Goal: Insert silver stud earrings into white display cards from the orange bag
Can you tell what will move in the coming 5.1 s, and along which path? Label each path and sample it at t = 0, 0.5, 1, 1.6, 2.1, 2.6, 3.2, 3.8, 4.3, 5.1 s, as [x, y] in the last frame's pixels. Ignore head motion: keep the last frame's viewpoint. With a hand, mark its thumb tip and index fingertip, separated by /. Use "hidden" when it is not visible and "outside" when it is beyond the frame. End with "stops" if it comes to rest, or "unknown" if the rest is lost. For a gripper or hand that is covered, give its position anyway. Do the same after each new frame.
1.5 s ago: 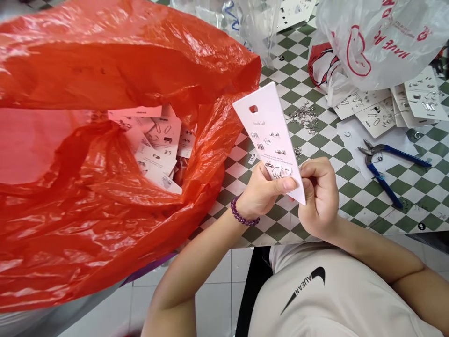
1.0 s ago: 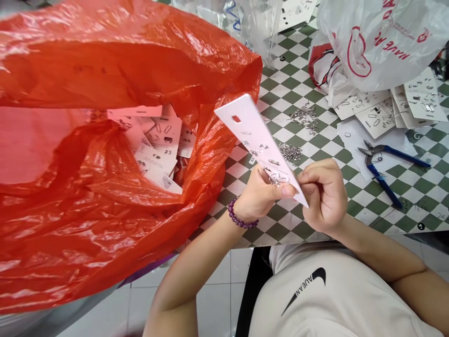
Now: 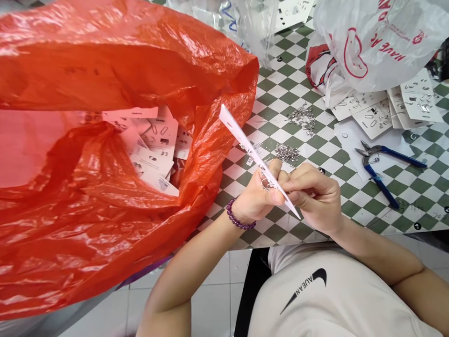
white earring display card: [259, 160] [259, 154] [256, 152] [261, 160] [262, 163] [274, 164] [249, 118] [266, 124] [285, 126] [291, 125]
left hand: [288, 198]/[266, 184] [288, 198]/[272, 184] [288, 199]/[276, 185] [284, 218]/[273, 188] [287, 218]/[272, 191] [294, 223]/[281, 191] [268, 148]/[259, 137] [268, 160]/[265, 138] [287, 160]/[281, 148] [286, 162]/[287, 153]
right hand: [287, 197]/[288, 187] [289, 196]/[287, 192] [288, 194]/[282, 195] [288, 204]/[286, 209] [286, 207]/[282, 215] [294, 206]/[292, 211] [313, 161]/[306, 161] [299, 161]/[301, 165] [297, 162]/[291, 167] [286, 154]/[285, 158]

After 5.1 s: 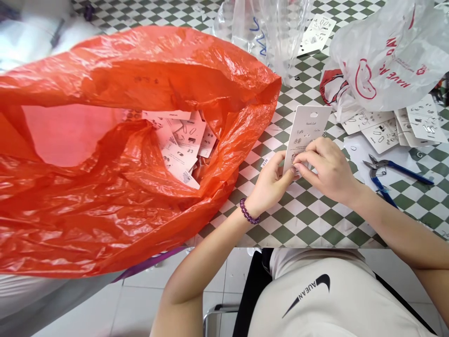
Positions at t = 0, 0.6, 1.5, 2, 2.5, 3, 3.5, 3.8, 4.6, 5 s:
white earring display card: [306, 135] [304, 138] [301, 138] [311, 139] [312, 138] [314, 138] [322, 143] [315, 151] [293, 133] [283, 133]
left hand: [299, 167]/[299, 158] [298, 168]/[299, 158] [294, 163]/[297, 157] [292, 167]/[304, 157] [295, 167]/[305, 158] [297, 173]/[303, 155] [297, 175]/[306, 157] [295, 168]/[306, 164] [280, 151]/[285, 151] [275, 153]/[284, 152]
right hand: [299, 160]/[297, 164] [304, 160]/[301, 163] [307, 167]/[299, 160] [303, 166]/[300, 158] [304, 166]/[300, 160] [308, 167]/[304, 162] [306, 169]/[308, 158] [327, 165]/[329, 157] [328, 143]/[323, 148] [319, 143]/[319, 147]

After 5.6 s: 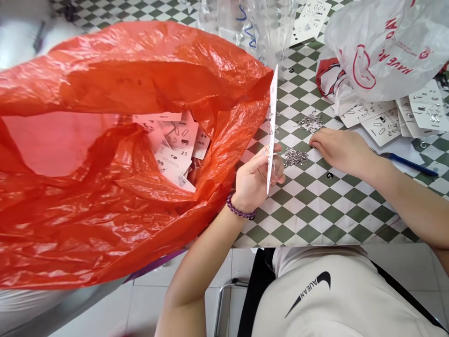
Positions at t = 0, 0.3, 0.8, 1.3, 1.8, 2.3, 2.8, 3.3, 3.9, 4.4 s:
white earring display card: [272, 129] [270, 130] [268, 131] [267, 131] [267, 133] [272, 145] [285, 162] [290, 161] [287, 160] [301, 161]
left hand: [271, 152]/[279, 151] [270, 153]/[279, 152] [270, 151]/[279, 151] [270, 152]/[278, 150] [272, 151]/[279, 151] [283, 161]/[282, 165] [293, 174]/[289, 170] [298, 181]/[291, 173] [295, 180]/[290, 171] [300, 181]/[294, 173]
right hand: [318, 143]/[312, 148] [315, 146]/[314, 150] [313, 147]/[314, 151] [316, 148]/[311, 146] [316, 148]/[311, 148] [305, 158]/[302, 157] [299, 173]/[295, 174] [303, 174]/[298, 175] [297, 174]/[294, 175] [296, 175]/[294, 176]

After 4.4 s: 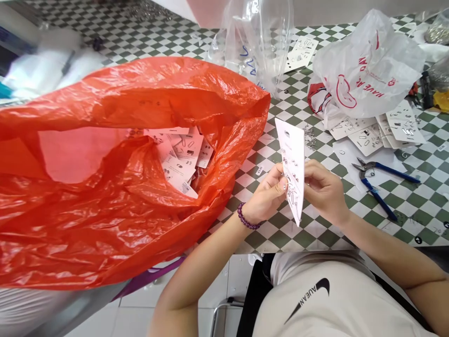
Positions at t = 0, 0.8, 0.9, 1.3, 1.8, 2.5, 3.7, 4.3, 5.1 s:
white earring display card: [293, 168] [324, 181] [317, 176] [283, 164] [270, 160] [268, 158] [268, 156] [262, 151] [279, 168]
left hand: [292, 185]/[288, 179] [298, 183]/[297, 181] [294, 180]/[294, 176] [276, 166]/[276, 170] [274, 159]/[275, 164] [271, 157]/[274, 163] [272, 159]/[273, 158] [274, 162]/[271, 157] [284, 174]/[284, 172]

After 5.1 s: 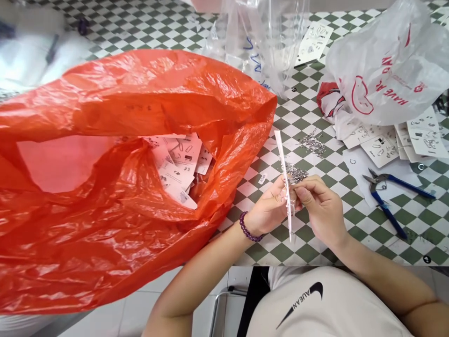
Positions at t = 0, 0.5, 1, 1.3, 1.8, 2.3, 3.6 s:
white earring display card: [286, 185] [289, 186] [288, 186] [289, 186] [285, 188] [294, 191] [298, 195]
left hand: [291, 195]/[291, 188] [293, 194]/[292, 189] [290, 198]/[291, 194] [290, 196]/[292, 193] [288, 203]/[290, 193] [294, 202]/[289, 198] [304, 208]/[291, 198]
right hand: [297, 188]/[292, 191] [299, 194]/[295, 197] [300, 195]/[296, 199] [299, 196]/[296, 201] [299, 197]/[295, 201] [303, 199]/[296, 203] [300, 200]/[299, 206]

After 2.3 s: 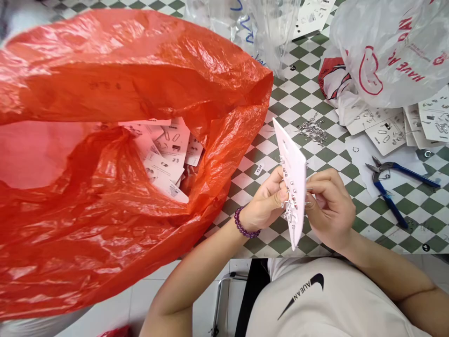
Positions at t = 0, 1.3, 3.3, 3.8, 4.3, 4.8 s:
white earring display card: [293, 182] [297, 185] [337, 160] stops
left hand: [293, 194]/[287, 189] [304, 200]/[289, 189] unknown
right hand: [302, 191]/[295, 195] [299, 191]/[298, 197] [360, 151]/[357, 153] [357, 154]/[354, 155] [361, 157]/[351, 151] [294, 296]/[277, 258]

